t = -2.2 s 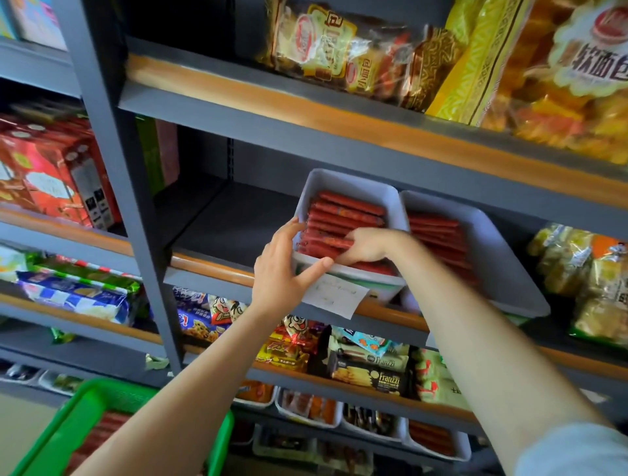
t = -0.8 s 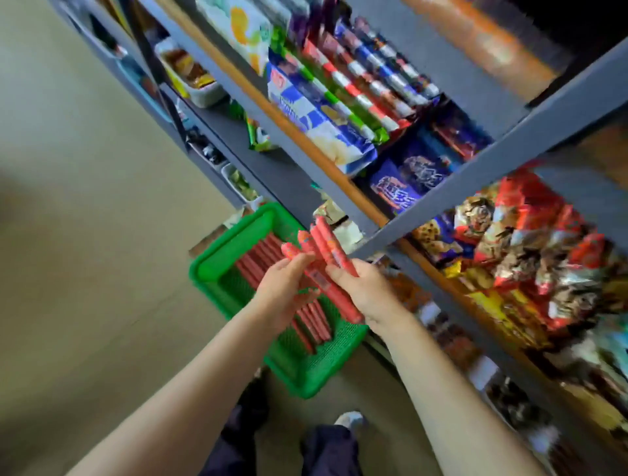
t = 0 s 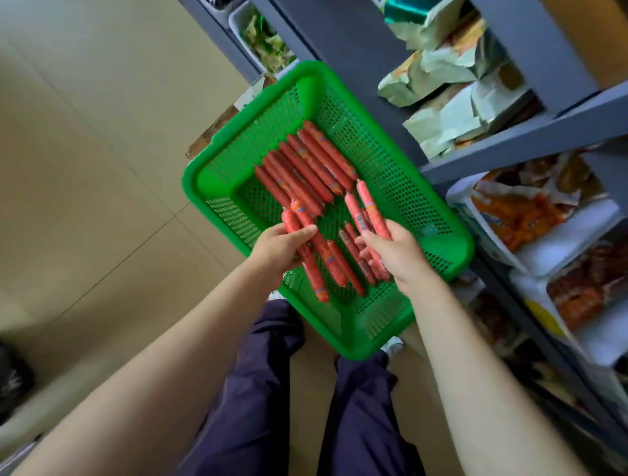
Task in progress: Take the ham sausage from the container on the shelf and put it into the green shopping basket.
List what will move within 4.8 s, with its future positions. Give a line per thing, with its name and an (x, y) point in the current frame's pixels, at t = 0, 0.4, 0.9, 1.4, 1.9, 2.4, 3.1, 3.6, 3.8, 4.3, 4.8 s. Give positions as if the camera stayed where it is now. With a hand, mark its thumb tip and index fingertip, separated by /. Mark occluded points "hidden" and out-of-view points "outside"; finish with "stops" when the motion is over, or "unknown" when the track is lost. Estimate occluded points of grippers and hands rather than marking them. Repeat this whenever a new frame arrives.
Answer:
bunch of red ham sausages: (309, 250) (333, 259) (330, 240) (295, 199) (271, 215) (266, 210) stops
left hand: (315, 230)/(314, 229) (337, 238)/(336, 240) (329, 217)/(330, 215) (273, 227)/(238, 188) (270, 257)/(203, 209) (481, 190)/(443, 177) unknown
right hand: (362, 234)/(361, 231) (377, 258)/(378, 251) (342, 243)/(337, 245) (312, 214)/(308, 209) (289, 224)/(284, 226) (607, 145)/(619, 125) unknown

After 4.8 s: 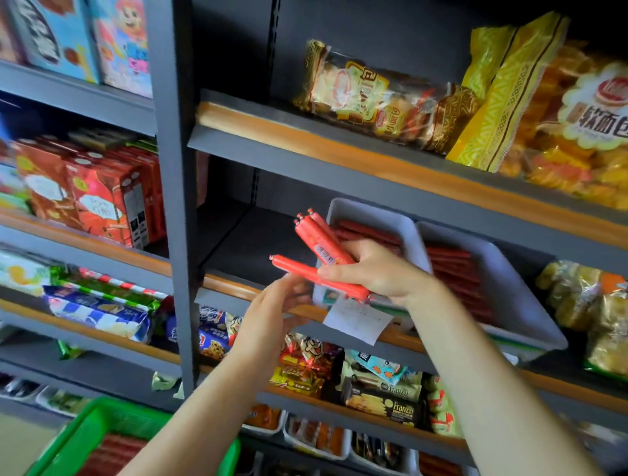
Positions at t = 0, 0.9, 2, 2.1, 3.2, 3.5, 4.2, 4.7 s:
bunch of red ham sausages: (329, 259) (150, 435) outside outside hidden hidden hidden hidden
bunch of red ham sausages: hidden hidden hidden hidden (372, 264) (362, 255) (354, 263) (357, 272)
left hand: (295, 277)/(315, 282) (143, 427)/(158, 417) outside outside (362, 290)/(342, 252) (362, 284)/(331, 244) (365, 283)/(341, 248) (363, 282)/(338, 245)
right hand: (318, 272)/(321, 266) (157, 433)/(149, 432) outside outside (386, 276)/(386, 267) (356, 277)/(362, 242) (363, 283)/(365, 263) (361, 281)/(365, 267)

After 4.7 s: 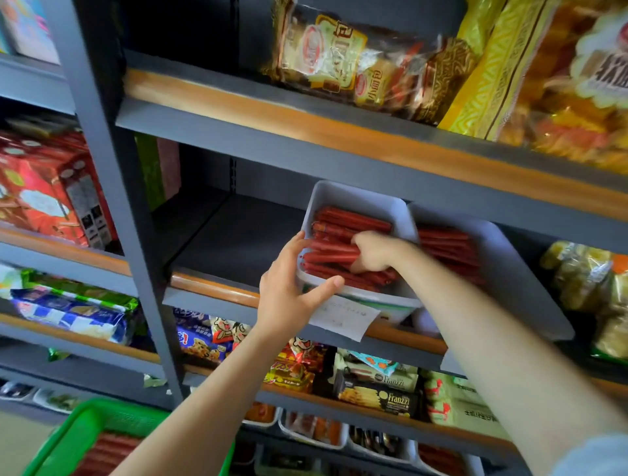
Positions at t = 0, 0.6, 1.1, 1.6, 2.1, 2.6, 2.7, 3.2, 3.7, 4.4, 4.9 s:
bunch of red ham sausages: (343, 261) (341, 240) (138, 380) (105, 465) outside outside outside outside outside outside outside
left hand: (343, 276)/(316, 234) (313, 270)/(301, 253) (131, 350)/(167, 348) (102, 435)/(124, 439) (127, 470)/(142, 464) outside/(141, 470) outside/(141, 467) outside/(137, 470) outside outside outside
right hand: (348, 271)/(354, 256) (338, 263)/(341, 253) (144, 374)/(136, 371) (113, 451)/(114, 457) (138, 466)/outside outside outside/(141, 475) outside outside outside outside/(186, 474)

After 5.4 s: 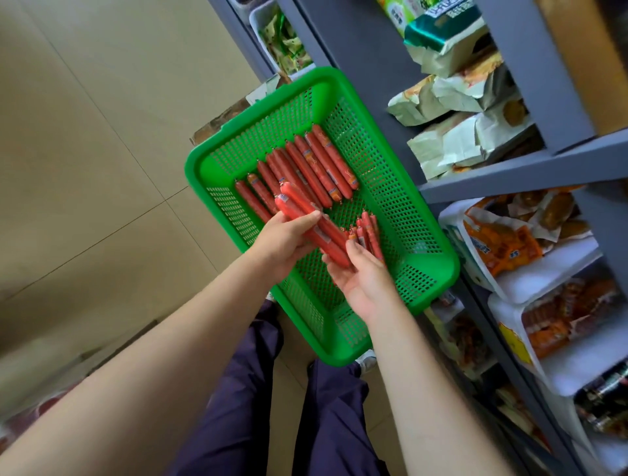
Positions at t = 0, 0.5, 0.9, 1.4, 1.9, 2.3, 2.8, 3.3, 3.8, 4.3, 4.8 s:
bunch of red ham sausages: (314, 226) (314, 169) (314, 169) (314, 169) hidden hidden hidden hidden hidden hidden hidden
left hand: (321, 216)/(322, 211) (287, 262)/(280, 249) (333, 269)/(330, 246) (349, 302)/(344, 303) (502, 245)/(500, 228) unknown
right hand: (345, 244)/(335, 242) (333, 201)/(336, 192) (360, 250)/(384, 243) (384, 265)/(381, 259) (590, 256)/(593, 247) unknown

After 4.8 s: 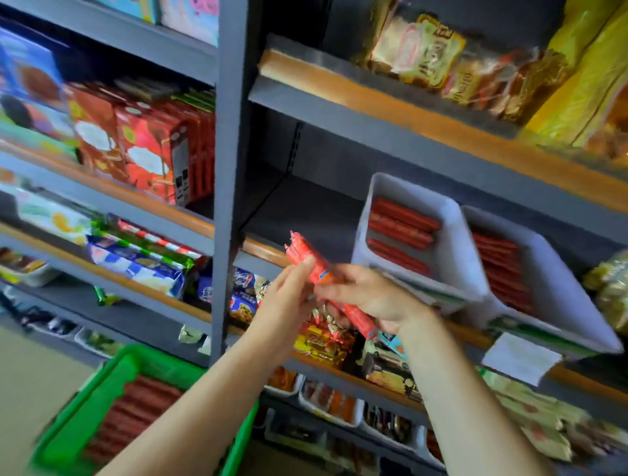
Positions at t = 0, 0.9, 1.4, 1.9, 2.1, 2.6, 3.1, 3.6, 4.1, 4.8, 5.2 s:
bunch of red ham sausages: (329, 285) (168, 400) (174, 455) (143, 437) (137, 427) (104, 441) hidden hidden hidden hidden hidden
bunch of red ham sausages: hidden hidden hidden hidden hidden hidden hidden (406, 258) (397, 254) (404, 261) (420, 229)
left hand: (314, 259)/(325, 273) (183, 387)/(189, 386) (168, 455)/(168, 454) (143, 433)/(143, 433) (124, 444)/(100, 434) outside (152, 331)/(154, 327) (390, 253)/(377, 230) stops
right hand: (312, 291)/(310, 285) (186, 396)/(177, 403) (207, 443)/(204, 437) (168, 443)/(166, 444) (164, 436)/(161, 435) (145, 444)/(144, 450) (193, 327)/(193, 327) (436, 259)/(439, 251) (384, 271)/(389, 254) (394, 274)/(392, 270) (405, 235)/(397, 233)

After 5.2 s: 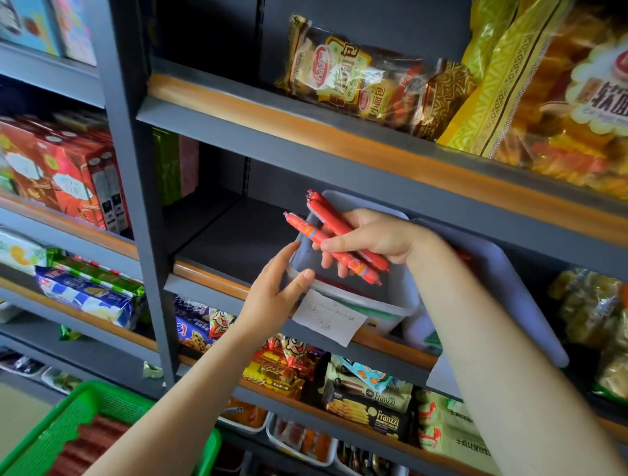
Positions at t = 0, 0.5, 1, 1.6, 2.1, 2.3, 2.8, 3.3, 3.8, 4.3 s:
bunch of red ham sausages: (339, 240) (221, 325) (161, 439) outside hidden hidden hidden hidden hidden hidden
bunch of red ham sausages: hidden hidden hidden hidden hidden hidden (337, 285) (327, 280) (331, 261) (334, 264)
left hand: (312, 269)/(303, 242) (197, 318)/(213, 327) (143, 442)/(149, 436) outside (148, 451)/(152, 441) (167, 356)/(170, 349) (318, 273)/(309, 241) (308, 272)/(307, 239) (308, 272)/(303, 238) (307, 271)/(299, 235)
right hand: (320, 247)/(317, 246) (194, 344)/(203, 330) (160, 441)/(151, 439) outside/(168, 467) (166, 431)/(157, 428) (186, 353)/(172, 355) (342, 256)/(345, 250) (314, 270)/(323, 274) (310, 280)/(324, 279) (316, 276)/(332, 280)

